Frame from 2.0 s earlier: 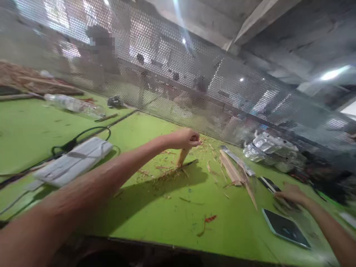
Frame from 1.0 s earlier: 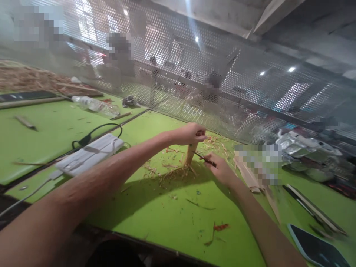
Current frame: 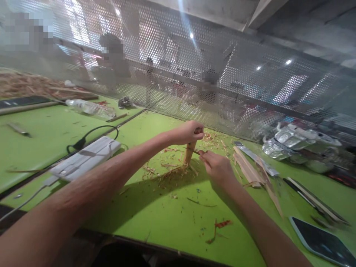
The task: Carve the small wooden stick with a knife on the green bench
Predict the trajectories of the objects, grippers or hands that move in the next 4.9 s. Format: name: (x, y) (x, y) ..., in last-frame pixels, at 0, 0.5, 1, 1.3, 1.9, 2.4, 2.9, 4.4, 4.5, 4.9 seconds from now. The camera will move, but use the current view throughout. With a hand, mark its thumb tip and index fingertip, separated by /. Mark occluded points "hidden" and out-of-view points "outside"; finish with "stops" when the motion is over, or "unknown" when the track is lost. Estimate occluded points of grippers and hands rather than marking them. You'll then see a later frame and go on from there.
thin dark carving knife: (198, 153) (196, 153) (197, 154) (198, 156) (197, 157) (198, 153) (197, 160) (197, 157) (196, 160) (197, 157)

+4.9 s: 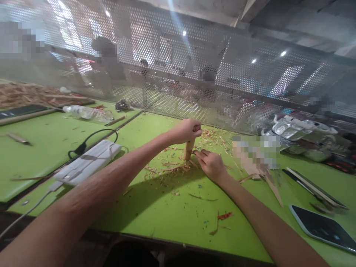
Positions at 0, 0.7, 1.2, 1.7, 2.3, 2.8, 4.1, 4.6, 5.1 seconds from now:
left hand: (200, 131)/(195, 134) (199, 130)/(196, 133) (200, 131)/(196, 134) (199, 131)/(196, 133) (198, 131)/(195, 134) (202, 129)/(199, 128) (198, 133)/(200, 132) stops
right hand: (198, 156)/(193, 152) (198, 159)/(192, 155) (196, 161)/(192, 157) (196, 158)/(193, 156) (196, 160)/(195, 160) (199, 155)/(197, 155) (199, 158)/(196, 158) (197, 157)/(197, 159) (201, 153)/(196, 146)

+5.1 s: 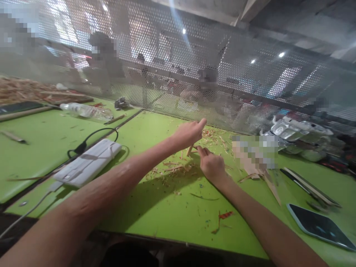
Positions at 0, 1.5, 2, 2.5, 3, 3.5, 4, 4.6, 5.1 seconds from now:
small wooden stick: (191, 147) (187, 147) (188, 146) (187, 147) (188, 146) (189, 147) (185, 141) (188, 144) (189, 146)
thin dark carving knife: (198, 149) (195, 157) (194, 156) (195, 150) (192, 156) (193, 157) (193, 158) (197, 155) (191, 157)
left hand: (199, 131)/(203, 130) (197, 131)/(196, 130) (198, 131)/(197, 131) (198, 131)/(196, 131) (198, 131)/(196, 131) (198, 132)/(196, 131) (190, 125)/(186, 126) (195, 131)/(193, 130) (198, 133)/(197, 132)
right hand: (202, 153)/(196, 146) (197, 158)/(193, 157) (199, 158)/(194, 156) (201, 155)/(195, 148) (198, 160)/(191, 155) (201, 163)/(191, 157) (203, 163)/(192, 156) (195, 157)/(193, 155) (192, 158)/(189, 157)

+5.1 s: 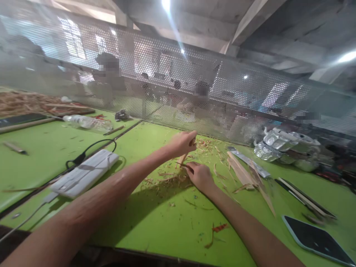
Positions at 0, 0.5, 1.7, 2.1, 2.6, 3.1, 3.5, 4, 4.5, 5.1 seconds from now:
thin dark carving knife: (186, 167) (188, 166) (192, 157) (187, 166) (193, 157) (193, 156) (192, 157) (189, 163) (188, 169) (191, 171)
left hand: (192, 144)/(191, 143) (189, 141)/(185, 138) (196, 143)/(191, 145) (193, 142)/(189, 145) (193, 139)/(188, 141) (194, 141)/(187, 144) (192, 141)/(188, 143) (191, 141)/(186, 143) (193, 142)/(188, 144) (189, 139)/(184, 141)
right hand: (187, 168)/(185, 167) (188, 167)/(187, 168) (196, 160)/(192, 156) (193, 168)/(186, 165) (196, 159)/(193, 156) (197, 160)/(192, 155) (196, 161)/(191, 155) (196, 167)/(189, 161) (195, 172)/(187, 167) (196, 174)/(187, 168)

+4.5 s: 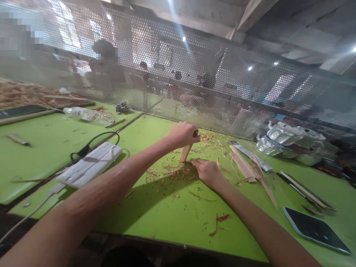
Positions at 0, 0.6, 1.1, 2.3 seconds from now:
small wooden stick: (186, 151) (184, 149) (179, 144) (182, 147)
left hand: (197, 135)/(191, 137) (192, 133)/(187, 134) (185, 130)/(180, 130) (191, 134)/(186, 133)

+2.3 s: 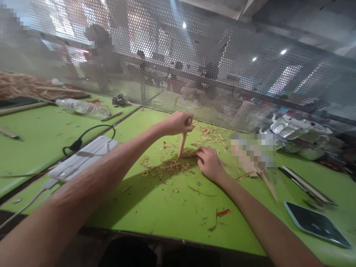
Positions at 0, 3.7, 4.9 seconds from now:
small wooden stick: (182, 141) (186, 156) (194, 139)
thin dark carving knife: (190, 156) (200, 155) hidden
left hand: (192, 127)/(187, 126) (195, 132)/(193, 131) (179, 128)/(181, 128)

